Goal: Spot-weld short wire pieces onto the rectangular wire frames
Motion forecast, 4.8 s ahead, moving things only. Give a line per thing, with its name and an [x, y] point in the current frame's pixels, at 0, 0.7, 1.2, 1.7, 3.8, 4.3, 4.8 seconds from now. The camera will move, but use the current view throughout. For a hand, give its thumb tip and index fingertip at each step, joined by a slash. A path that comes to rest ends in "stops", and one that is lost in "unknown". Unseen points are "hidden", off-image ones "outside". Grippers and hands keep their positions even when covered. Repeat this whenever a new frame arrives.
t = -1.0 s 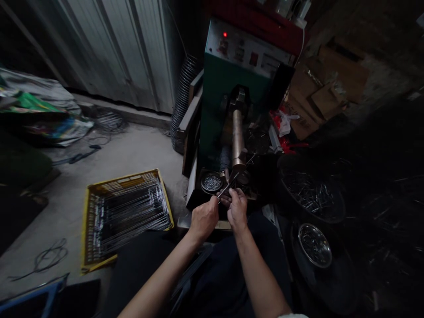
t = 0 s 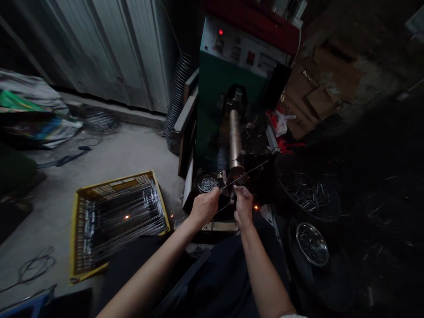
rectangular wire frame: [238, 183] [231, 195] [14, 247] hidden hidden hidden hidden
U-shaped wire piece: hidden hidden hidden hidden [310, 233] [287, 264] [295, 274]
left hand: [216, 194]/[217, 196] [205, 203]/[208, 203] [19, 247]/[30, 246] unknown
right hand: [235, 186]/[235, 192] [223, 244]/[226, 249] [210, 274]/[210, 277] [210, 271]/[211, 274] [309, 228]/[305, 229] [295, 259]/[291, 255] [296, 279]/[292, 270]

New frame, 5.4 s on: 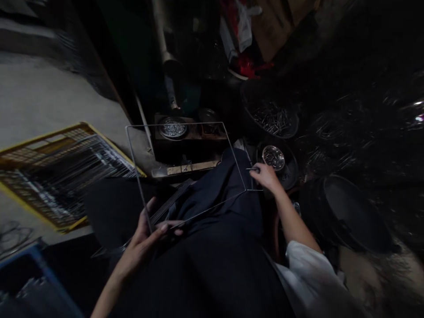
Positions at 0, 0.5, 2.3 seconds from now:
U-shaped wire piece: [254, 179] [204, 150] [189, 119]
left hand: [173, 223]/[157, 199] [179, 227]/[167, 204] unknown
right hand: [251, 172]/[252, 169] [211, 136]/[214, 139] [196, 106]/[201, 112]

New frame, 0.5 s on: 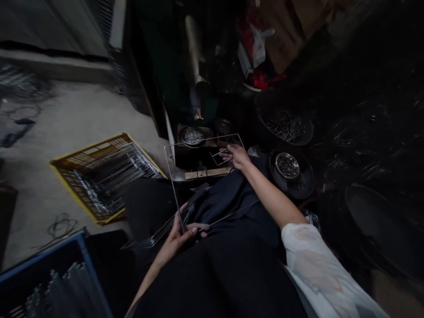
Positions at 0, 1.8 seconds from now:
U-shaped wire piece: [220, 156] [207, 129]
right hand: [226, 143]/[229, 146] [214, 117]/[218, 122]

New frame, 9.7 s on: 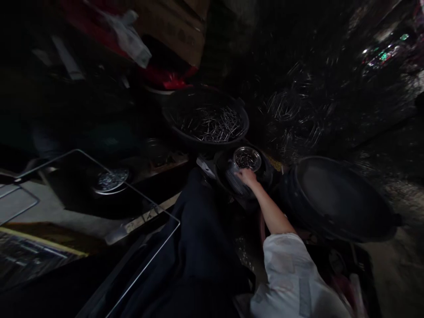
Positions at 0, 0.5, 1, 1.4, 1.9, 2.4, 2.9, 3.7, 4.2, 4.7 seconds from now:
rectangular wire frame: hidden hidden [20, 298] outside [26, 284] [50, 260] [39, 247] outside outside outside
straight wire rod: hidden hidden [186, 188] [40, 290] [50, 268] [63, 241] [58, 223] outside outside outside
right hand: [236, 173]/[240, 173] [234, 186]/[234, 188] [204, 217]/[205, 206] outside/[56, 311] [124, 302]/[59, 304] [132, 282]/[70, 283] [127, 267]/[67, 264] [84, 245]/[36, 231] [45, 181]/[30, 157] [39, 175]/[29, 148]

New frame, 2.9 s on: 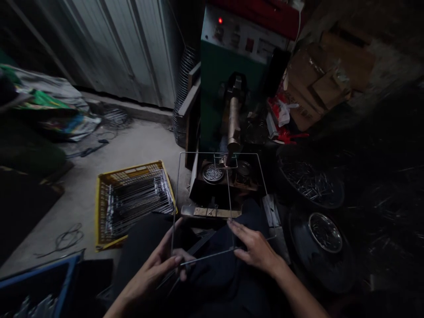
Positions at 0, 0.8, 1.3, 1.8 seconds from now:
rectangular wire frame: [222, 203] [219, 176] [217, 146] [217, 142]
U-shaped wire piece: [225, 163] [220, 145] [217, 121] [218, 119]
straight wire rod: [229, 196] [227, 179] [222, 146] [222, 143]
left hand: [181, 253]/[179, 222] [186, 220]/[182, 192] [188, 173]/[184, 153] [189, 167]/[187, 149]
right hand: [239, 252]/[227, 223] [234, 218]/[229, 196] [234, 172]/[236, 159] [234, 168]/[237, 155]

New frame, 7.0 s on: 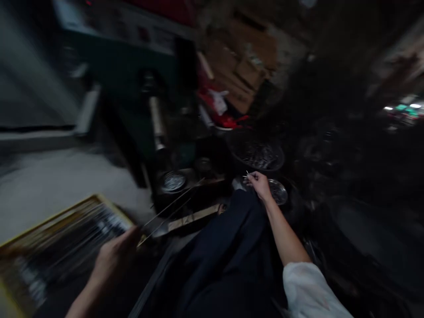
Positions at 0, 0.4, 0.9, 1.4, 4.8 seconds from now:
rectangular wire frame: [169, 212] [151, 217] [146, 210] [148, 203] [152, 196]
short metal pin: [248, 175] [181, 187] [171, 184] [171, 177] hidden
left hand: [147, 229]/[143, 232] [111, 256]/[113, 266] [115, 252]/[121, 255] [119, 247]/[128, 244] [124, 231]/[127, 231]
right hand: [246, 175]/[245, 177] [172, 188]/[178, 191] [167, 184]/[171, 186] [167, 179]/[171, 181] unknown

